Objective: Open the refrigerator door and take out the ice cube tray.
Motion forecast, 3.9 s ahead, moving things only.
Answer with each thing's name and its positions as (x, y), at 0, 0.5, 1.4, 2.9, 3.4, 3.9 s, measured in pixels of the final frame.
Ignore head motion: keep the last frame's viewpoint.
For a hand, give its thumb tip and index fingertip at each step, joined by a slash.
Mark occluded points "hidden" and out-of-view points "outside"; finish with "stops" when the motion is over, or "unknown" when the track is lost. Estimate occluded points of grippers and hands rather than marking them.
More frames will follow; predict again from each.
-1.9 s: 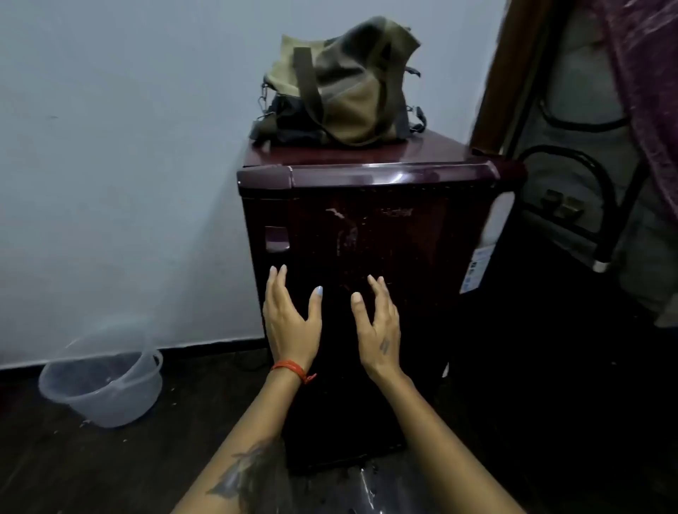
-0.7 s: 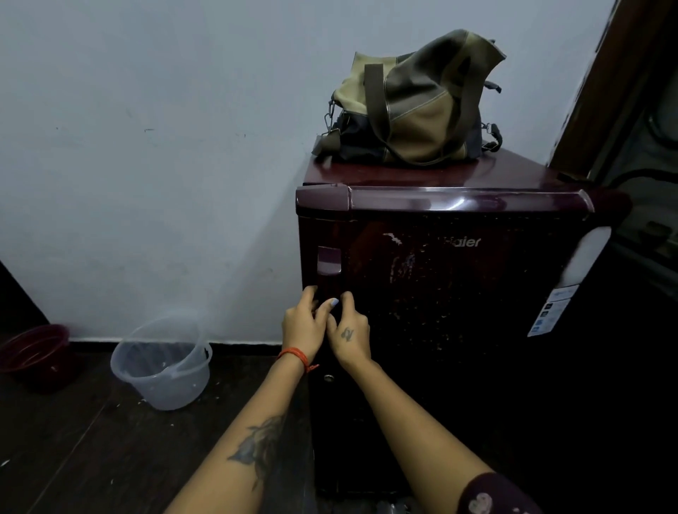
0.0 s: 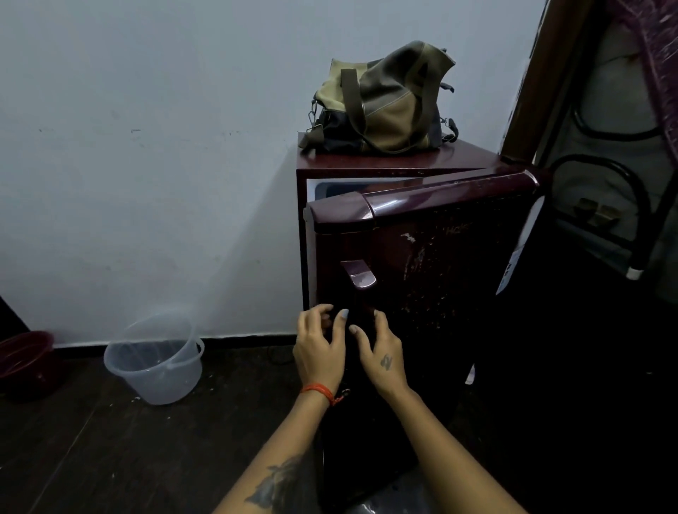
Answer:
maroon refrigerator door: (413, 323) (472, 370) (623, 457) outside outside (551, 343)
left hand: (344, 312)/(333, 309) (409, 352)/(361, 322) (638, 457)/(585, 414) outside outside (645, 437)/(586, 393)
right hand: (354, 325)/(363, 310) (441, 389)/(446, 363) (594, 494)/(677, 463) outside outside (669, 464)/(663, 432)

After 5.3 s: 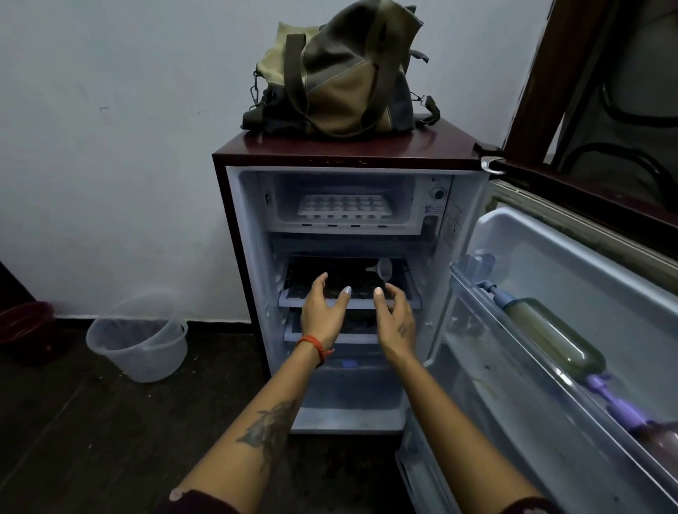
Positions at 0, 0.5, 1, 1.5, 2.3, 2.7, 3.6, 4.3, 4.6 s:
white ice cube tray: (344, 207) (344, 207) (344, 207) (343, 204) (346, 216) (348, 247) (361, 315) (459, 452) outside
left hand: (348, 287)/(326, 272) (332, 242)/(312, 232) (316, 209)/(297, 204) (314, 200)/(299, 203) (304, 222)/(296, 217) (298, 254)/(297, 250) (299, 306)/(297, 292) (373, 401)/(373, 379) (444, 512)/(445, 477)
right hand: (378, 288)/(387, 282) (374, 243)/(381, 243) (373, 205)/(382, 205) (375, 204)/(386, 201) (391, 232)/(391, 228) (396, 266)/(396, 258) (414, 356)/(431, 336) outside outside

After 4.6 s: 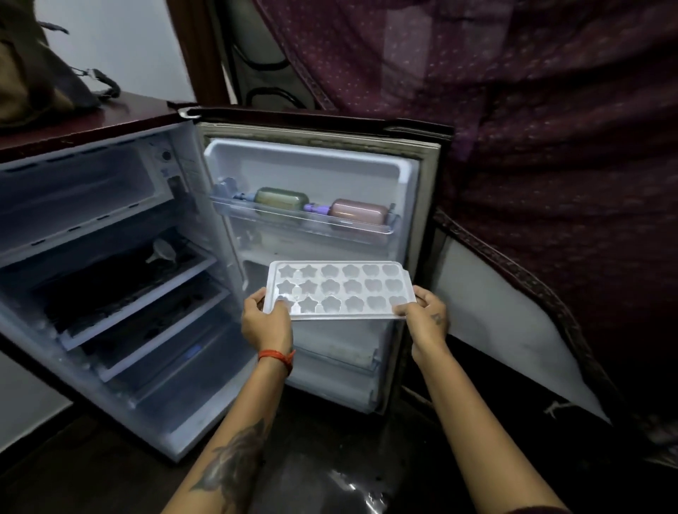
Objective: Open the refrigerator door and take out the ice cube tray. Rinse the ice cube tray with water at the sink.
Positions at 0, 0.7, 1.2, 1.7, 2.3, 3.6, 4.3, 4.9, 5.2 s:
white ice cube tray: (339, 289) (553, 341) outside outside outside outside outside outside outside
left hand: (277, 302)/(269, 290) (471, 317)/(462, 305) (610, 330)/(604, 323) outside outside outside outside outside outside
right hand: (395, 310)/(403, 286) (622, 396)/(652, 380) outside outside unknown

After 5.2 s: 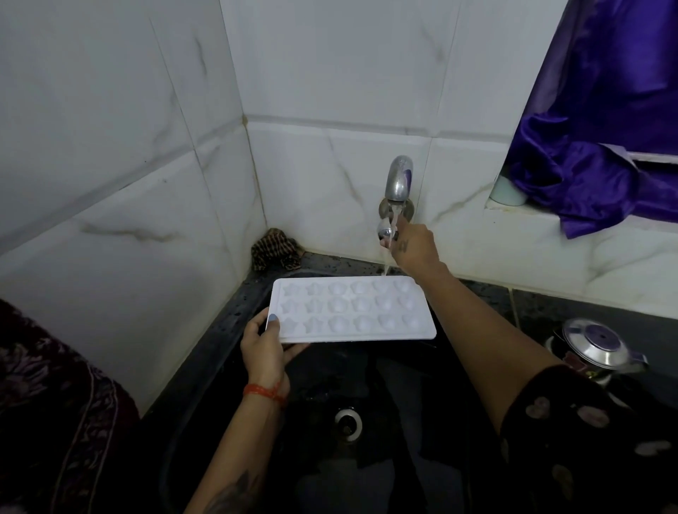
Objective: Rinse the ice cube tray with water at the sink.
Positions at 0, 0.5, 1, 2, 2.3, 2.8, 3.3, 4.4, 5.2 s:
white ice cube tray: (351, 308) (348, 309) (345, 311) (377, 311) (396, 313) (429, 314) (435, 305) (373, 304) (330, 298)
left hand: (274, 315)/(275, 309) (273, 317)/(275, 311) (269, 318)/(272, 312) (299, 313)/(307, 305) (318, 312)/(327, 305) (350, 307)/(357, 300) (361, 294)/(369, 286) (299, 296)/(306, 291) (254, 296)/(261, 292)
right hand: (388, 238)/(390, 223) (396, 239)/(391, 222) (395, 242)/(394, 224) (447, 309)/(452, 294) (467, 314)/(473, 300) (498, 323)/(503, 309) (504, 319)/(510, 303) (441, 307)/(447, 293) (403, 301)/(402, 281)

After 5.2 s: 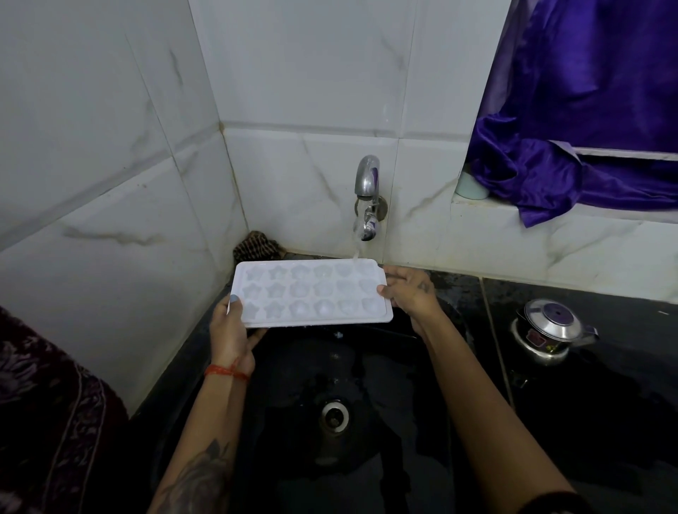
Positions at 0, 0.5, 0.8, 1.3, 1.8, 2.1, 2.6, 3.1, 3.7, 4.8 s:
white ice cube tray: (310, 293) (318, 283) (333, 283) (358, 286) (364, 292) (350, 296) (352, 300) (360, 305) (368, 312) (371, 345)
left hand: (236, 294)/(243, 291) (246, 285)/(252, 282) (263, 282)/(268, 276) (292, 283)/(296, 279) (299, 288)/(304, 284) (285, 295)/(290, 289) (286, 302)/(291, 295) (301, 303)/(305, 295) (312, 307)/(317, 298) (295, 340)/(310, 339)
right hand: (379, 291)/(378, 274) (387, 283)/(387, 266) (400, 285)/(403, 267) (422, 292)/(424, 275) (428, 299)/(432, 283) (410, 288)/(415, 280) (380, 240)/(391, 239) (350, 217)/(365, 232) (356, 222)/(358, 235) (434, 341)/(430, 320)

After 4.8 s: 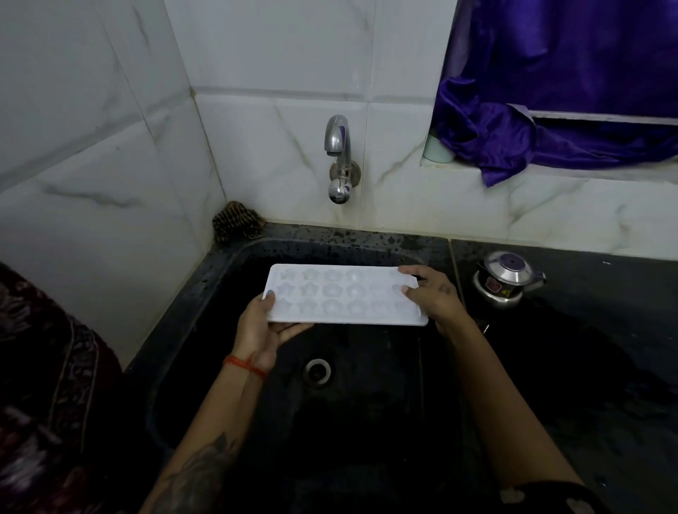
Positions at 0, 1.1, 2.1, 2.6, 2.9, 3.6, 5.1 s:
white ice cube tray: (345, 295) (337, 300) (332, 299) stops
left hand: (275, 292)/(289, 291) (267, 276)/(283, 294) stops
right hand: (402, 288)/(399, 271) (399, 271)/(395, 268) (385, 274)/(378, 264) (382, 275)/(382, 275) (387, 264)/(381, 265) (359, 281)/(361, 268) (353, 280)/(362, 275)

